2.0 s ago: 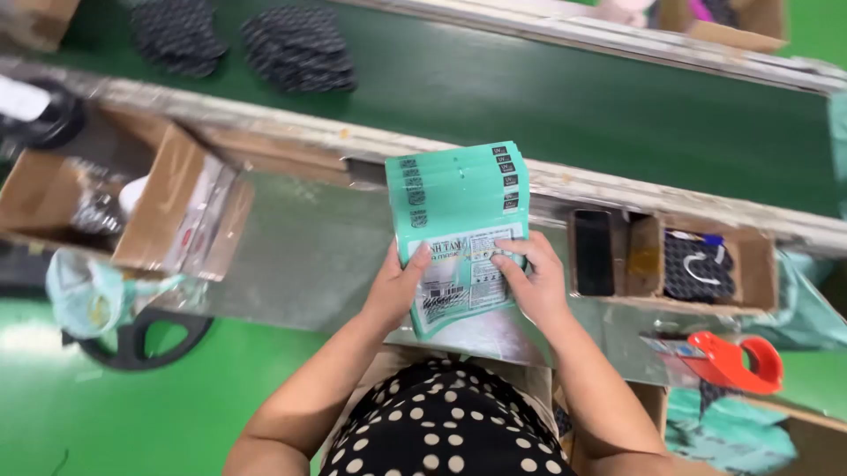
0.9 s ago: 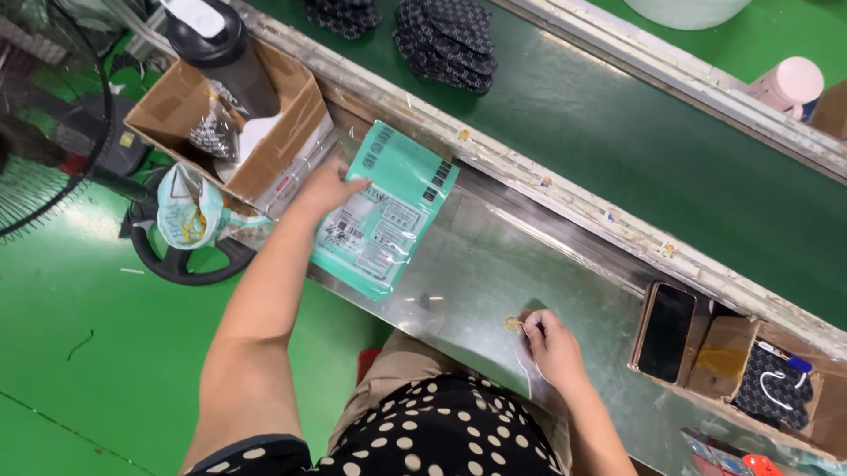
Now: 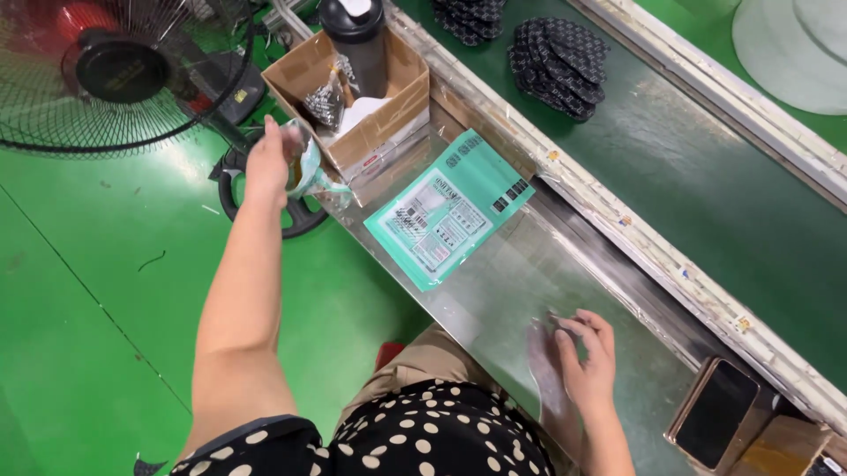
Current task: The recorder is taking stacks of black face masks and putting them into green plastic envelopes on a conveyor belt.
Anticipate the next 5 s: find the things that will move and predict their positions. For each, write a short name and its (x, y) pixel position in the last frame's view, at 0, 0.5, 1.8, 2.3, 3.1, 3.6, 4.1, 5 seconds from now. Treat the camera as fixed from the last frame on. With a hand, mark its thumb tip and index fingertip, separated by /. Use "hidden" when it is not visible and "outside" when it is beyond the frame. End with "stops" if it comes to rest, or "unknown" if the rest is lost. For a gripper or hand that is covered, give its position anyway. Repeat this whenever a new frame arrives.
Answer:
stack of black face masks: (557, 66) (557, 66) (549, 324) (584, 357) (559, 351) (546, 345) (558, 332) (570, 336)
green plastic envelope: hidden hidden hidden hidden hidden (419, 231) (476, 264) (493, 327)
left hand: (265, 123)/(288, 131) (420, 116)/(418, 98) (514, 304)/(524, 288) (532, 362)/(574, 300) (465, 247)/(476, 236) (443, 219)/(436, 205) (484, 311)/(494, 306) (523, 293)/(525, 286)
right hand: (559, 336)/(563, 323) (572, 319)/(582, 310) (539, 396)/(588, 374) (551, 369)/(610, 353) (527, 361)/(537, 333) (531, 368)/(532, 354) (524, 350)/(531, 336) (550, 344)/(551, 335)

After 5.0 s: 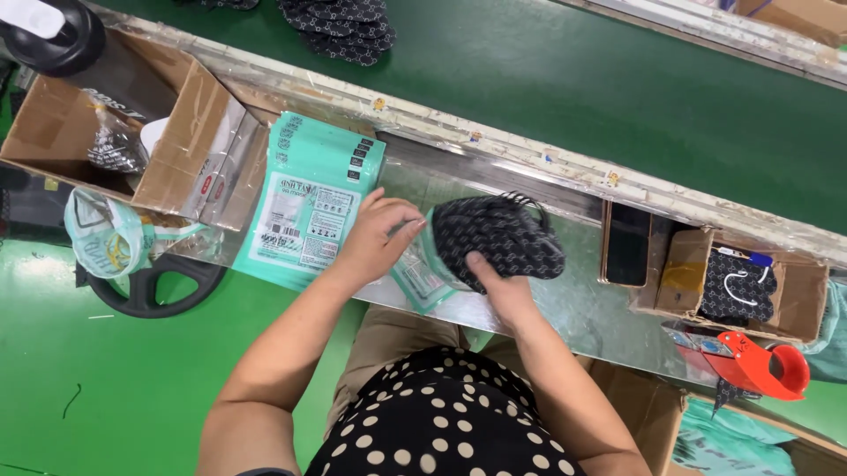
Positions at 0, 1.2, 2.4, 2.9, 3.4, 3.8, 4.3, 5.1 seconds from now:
stack of black face masks: (496, 239) (414, 274) hidden outside outside hidden hidden hidden
stack of black face masks: (339, 29) (339, 29) (339, 29) (339, 29) (339, 29) (339, 29) (339, 29) (503, 200)
green plastic envelope: (426, 264) (432, 263) hidden outside outside outside hidden hidden
left hand: (419, 226)/(418, 218) (443, 249)/(437, 234) unknown
right hand: (476, 257)/(477, 247) (461, 270)/(468, 250) (579, 330)/(548, 329) (643, 326)/(638, 318) (640, 333)/(630, 328) (601, 344)/(577, 348) (457, 247)/(457, 238) (488, 246)/(496, 208)

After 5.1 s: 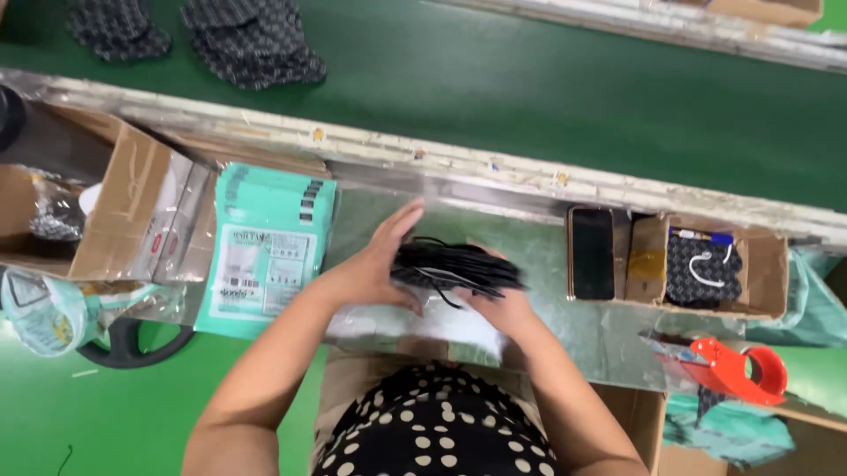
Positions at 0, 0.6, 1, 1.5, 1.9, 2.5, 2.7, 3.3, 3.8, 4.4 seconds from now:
stack of black face masks: (457, 267) (430, 291) (474, 266) (446, 269) (472, 261) (394, 307) (402, 308) (397, 314) (587, 166) (761, 137)
stack of black face masks: (254, 42) (254, 42) (254, 42) (254, 42) (254, 42) (254, 42) (254, 42) (254, 42) (254, 42) (332, 53)
green plastic envelope: hidden hidden (278, 246) (322, 239) (373, 258) (395, 290) (401, 295) (403, 308) (566, 168) (712, 140)
left hand: (418, 299)/(429, 222) (424, 279)/(422, 219) (327, 232)/(318, 213) (372, 254)/(364, 237) (422, 277)/(423, 256) (413, 248)/(414, 244) (430, 269)/(423, 255) (421, 273)/(418, 267) (351, 120)/(317, 67) (340, 91)/(344, 67)
right hand: (464, 290)/(469, 251) (446, 296)/(454, 252) (473, 289)/(474, 270) (448, 294)/(449, 287) (446, 280)/(448, 264) (446, 304)/(432, 269) (444, 296)/(439, 283) (445, 285)/(450, 283) (538, 242)/(530, 234) (479, 250)/(494, 223)

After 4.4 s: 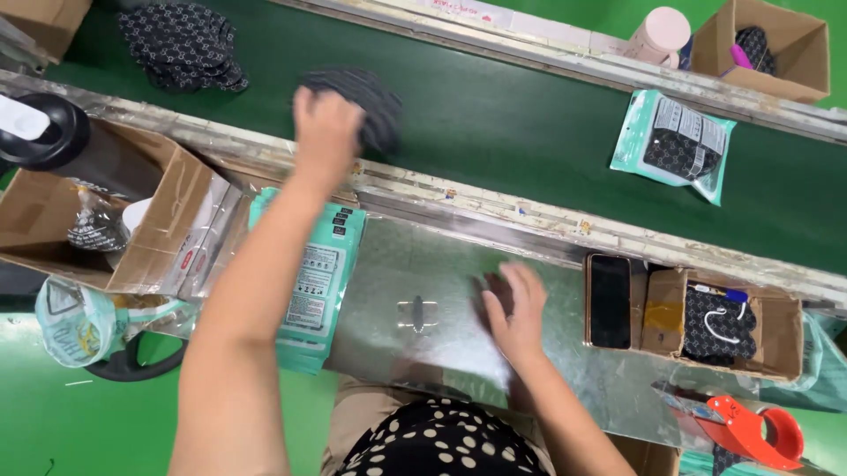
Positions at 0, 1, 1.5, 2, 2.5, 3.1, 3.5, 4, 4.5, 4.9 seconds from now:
stack of black face masks: (355, 110) (455, 323) (454, 341) (462, 311) (462, 307) (409, 379) (409, 390) (408, 384) (632, 201) (632, 201)
stack of black face masks: (181, 48) (181, 48) (181, 48) (181, 48) (181, 48) (181, 48) (181, 48) (181, 48) (181, 48) (348, 99)
green plastic envelope: hidden hidden (291, 294) (300, 297) (374, 302) (401, 371) (416, 376) (416, 374) (627, 193) (627, 193)
left hand: (354, 138)/(360, 116) (436, 359)/(433, 271) (387, 295)/(398, 279) (326, 259)/(310, 258) (416, 333)/(433, 323) (449, 331)/(443, 327) (432, 334)/(428, 326) (424, 323)/(415, 315) (354, 129)/(300, 71) (349, 129)/(352, 125)
right hand: (488, 294)/(504, 268) (443, 340)/(444, 299) (460, 335)/(455, 304) (463, 323)/(450, 308) (442, 321)/(439, 315) (438, 368)/(433, 360) (444, 332)/(456, 295) (448, 332)/(455, 330) (484, 298)/(484, 294) (490, 293)/(501, 272)

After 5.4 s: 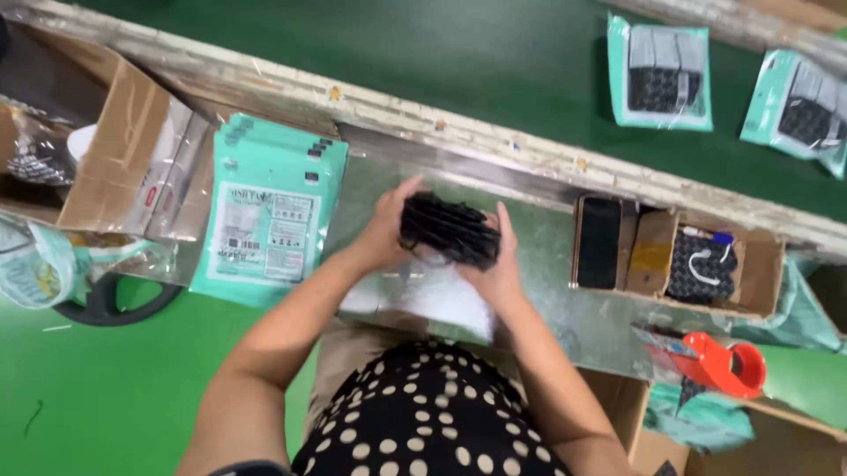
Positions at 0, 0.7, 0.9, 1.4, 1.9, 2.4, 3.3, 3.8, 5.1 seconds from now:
stack of black face masks: (450, 230) (470, 249) (463, 259) (442, 267) (472, 241) (429, 283) (407, 313) (390, 297) (637, 97)
stack of black face masks: (139, 18) (139, 18) (139, 18) (139, 18) (139, 18) (139, 18) (139, 18) (139, 18) (475, 257)
green plastic envelope: hidden (274, 229) (281, 237) (283, 238) (377, 245) (381, 292) (412, 305) (403, 289) (624, 87)
left hand: (437, 254)/(417, 179) (316, 201)/(317, 183) (296, 202)/(274, 185) (292, 208)/(276, 204) (390, 282)/(398, 271) (406, 257)/(407, 255) (429, 275)/(427, 268) (412, 259)/(394, 249) (438, 288)/(428, 240)
right hand: (455, 260)/(495, 203) (460, 268)/(463, 249) (464, 275)/(458, 259) (456, 268)/(460, 244) (451, 257)/(456, 241) (431, 310)/(425, 291) (440, 280)/(436, 274) (442, 287)/(450, 280) (467, 261)/(472, 227)

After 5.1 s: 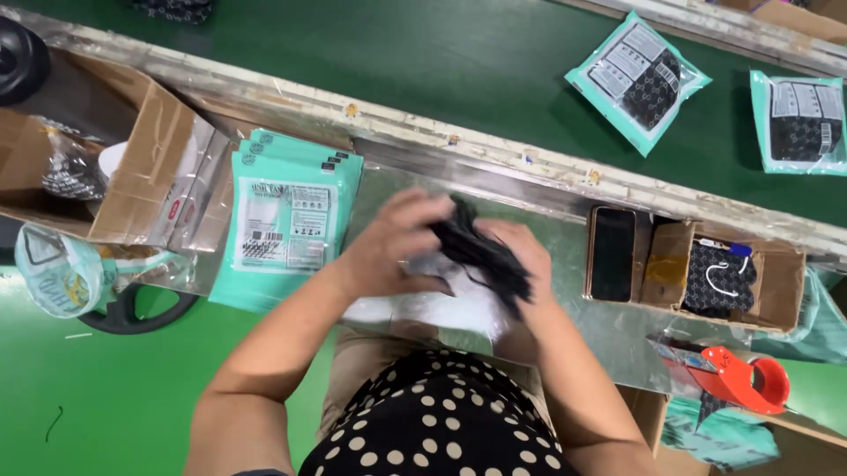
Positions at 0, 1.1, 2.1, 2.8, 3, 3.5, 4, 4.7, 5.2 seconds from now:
stack of black face masks: (482, 254) (449, 273) (458, 269) (472, 265) (476, 253) (426, 317) (421, 316) (474, 239) (686, 101)
green plastic envelope: hidden (290, 232) (292, 237) (374, 235) (402, 262) (413, 305) (429, 304) (490, 233) (680, 96)
left hand: (445, 287)/(435, 238) (434, 255)/(436, 224) (303, 187)/(288, 174) (418, 283)/(418, 276) (424, 254)/(417, 229) (448, 268)/(447, 265) (448, 277)/(446, 268) (435, 259)/(435, 232) unknown
right hand: (475, 261)/(480, 228) (445, 270)/(464, 243) (465, 290)/(469, 267) (450, 274)/(457, 256) (443, 283)/(445, 263) (428, 312)/(426, 301) (454, 283)/(452, 262) (534, 250)/(535, 246) (480, 256)/(483, 252)

